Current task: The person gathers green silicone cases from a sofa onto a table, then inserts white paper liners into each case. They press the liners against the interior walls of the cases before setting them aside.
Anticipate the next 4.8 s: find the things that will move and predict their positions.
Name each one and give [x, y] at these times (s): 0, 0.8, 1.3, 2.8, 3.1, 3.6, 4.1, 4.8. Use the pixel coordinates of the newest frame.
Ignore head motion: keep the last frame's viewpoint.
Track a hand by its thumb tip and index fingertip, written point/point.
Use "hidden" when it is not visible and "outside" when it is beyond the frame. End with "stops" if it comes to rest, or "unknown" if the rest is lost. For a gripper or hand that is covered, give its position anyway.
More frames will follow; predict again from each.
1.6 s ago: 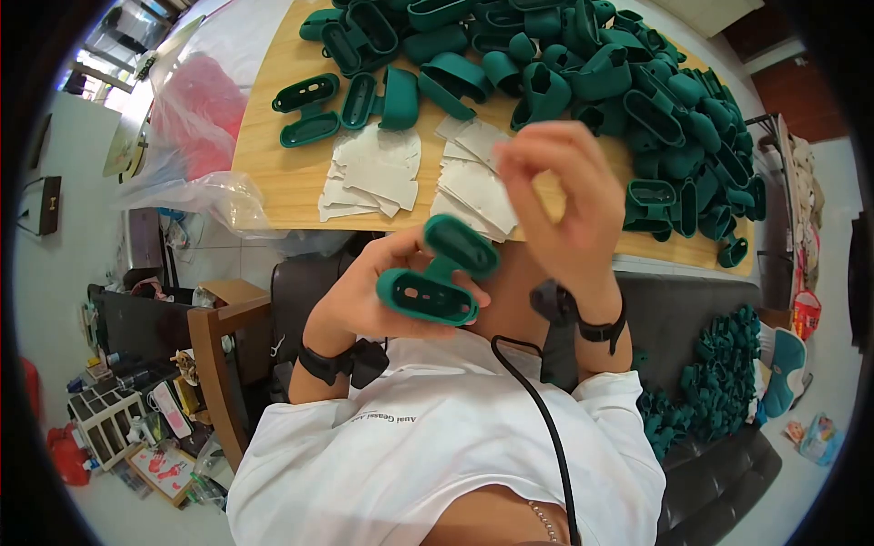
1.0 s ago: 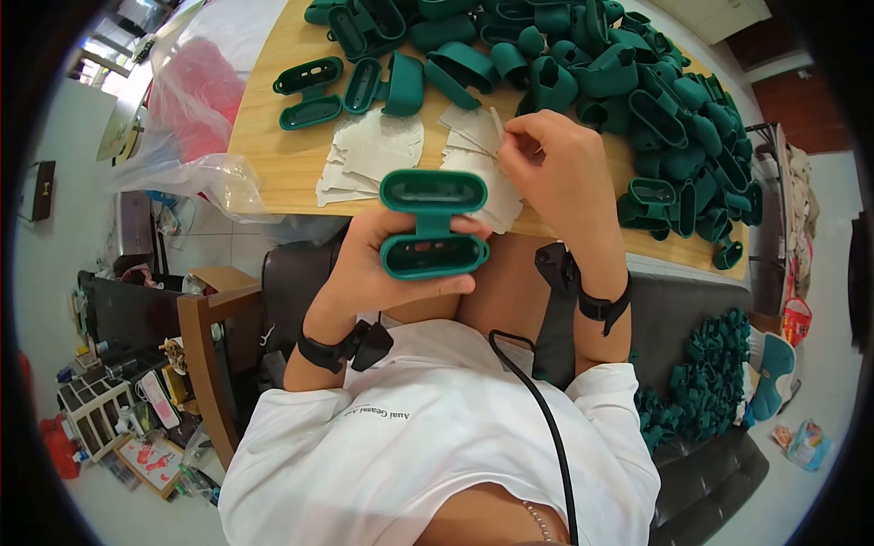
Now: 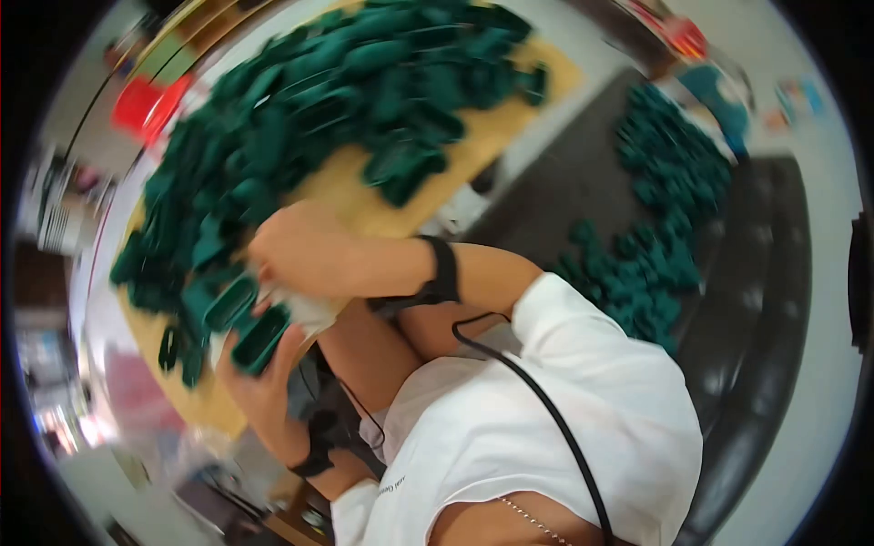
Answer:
green silicone case: [247, 322] [267, 317] [266, 318] [246, 386] [261, 450] [255, 435] [240, 457] [241, 429]
white paper liner: hidden hidden [241, 211] [266, 423] [273, 466] [245, 447] [236, 475] hidden
white paper liner: [216, 361] [216, 361] [216, 361] [216, 361] [216, 361] [215, 361] [221, 356] [236, 361]
left hand: [292, 329]/[259, 306] [310, 329]/[280, 310] [306, 328]/[284, 312] [276, 386]/[246, 364] [291, 466]/[261, 435] [210, 442]/[239, 427] [198, 465]/[244, 452] [201, 430]/[235, 416]
right hand: [278, 281]/[281, 266] [287, 289]/[276, 263] [267, 230]/[253, 222] [297, 414]/[269, 409] [250, 381]/[234, 375] [229, 361]/[229, 354] [230, 350]/[226, 347] [222, 349]/[222, 340]

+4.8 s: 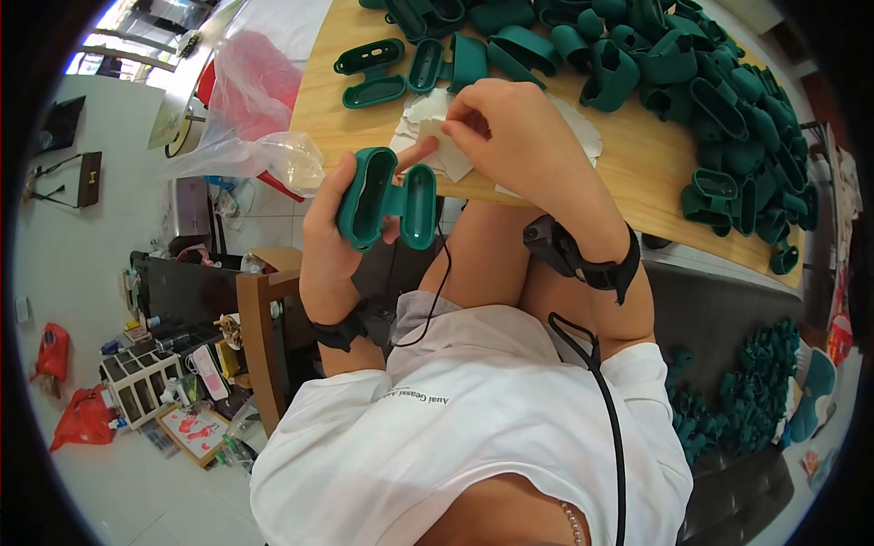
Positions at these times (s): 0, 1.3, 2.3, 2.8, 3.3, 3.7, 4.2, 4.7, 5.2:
green silicone case: [386, 199] [527, 236] [539, 218] [549, 223] [537, 238] [538, 232] [557, 226] [588, 231] [586, 233]
white paper liner: [448, 142] [515, 240] [539, 210] [547, 215] [537, 242] [542, 268] hidden hidden hidden
left hand: [335, 152]/[400, 183] [544, 230]/[566, 187] [532, 188]/[569, 180] [534, 183]/[580, 191] [502, 178]/[558, 202] [522, 206]/[578, 185] [352, 316]/[354, 316] [344, 388]/[327, 394] [343, 387]/[321, 398]
right hand: [454, 118]/[459, 112] [533, 277]/[535, 257] [503, 283]/[518, 242] [519, 275]/[531, 237] [513, 294]/[528, 257] [515, 280]/[543, 247] [558, 247]/[572, 233] [586, 258]/[605, 245] [583, 260]/[603, 244]

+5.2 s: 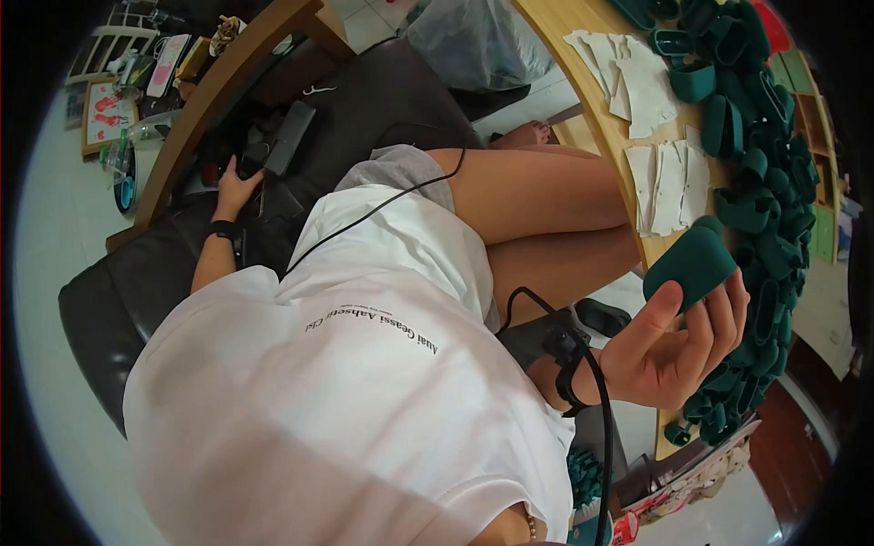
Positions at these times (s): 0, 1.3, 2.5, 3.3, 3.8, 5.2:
green silicone case: [690, 266] [661, 207] outside outside hidden hidden
green silicone case: [711, 343] [711, 343] [707, 335] [731, 264] [731, 257] [679, 105]
left hand: [260, 167]/[233, 161] [633, 252]/[695, 240] outside outside unknown
right hand: [672, 280]/[684, 286] [620, 256]/[642, 233] [703, 354]/[725, 346] [720, 281]/[770, 283] [721, 273]/[767, 274] [697, 204]/[698, 214]

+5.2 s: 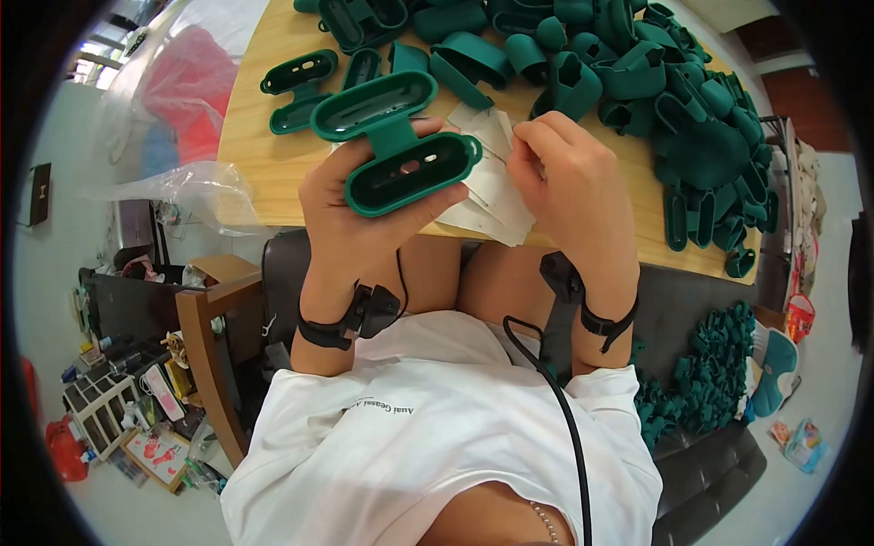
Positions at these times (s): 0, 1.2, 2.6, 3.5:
green silicone case: [395, 142] [446, 168] [338, 270] [443, 254]
white paper liner: [498, 134] [430, 222] hidden hidden
white paper liner: [383, 146] [383, 146] [370, 261] [426, 267]
left hand: [458, 190]/[428, 119] [469, 198]/[473, 147] [355, 253]/[358, 184] [470, 245]/[486, 187]
right hand: [518, 150]/[529, 155] [457, 260]/[452, 223] [403, 269]/[382, 273] [458, 298]/[452, 266]

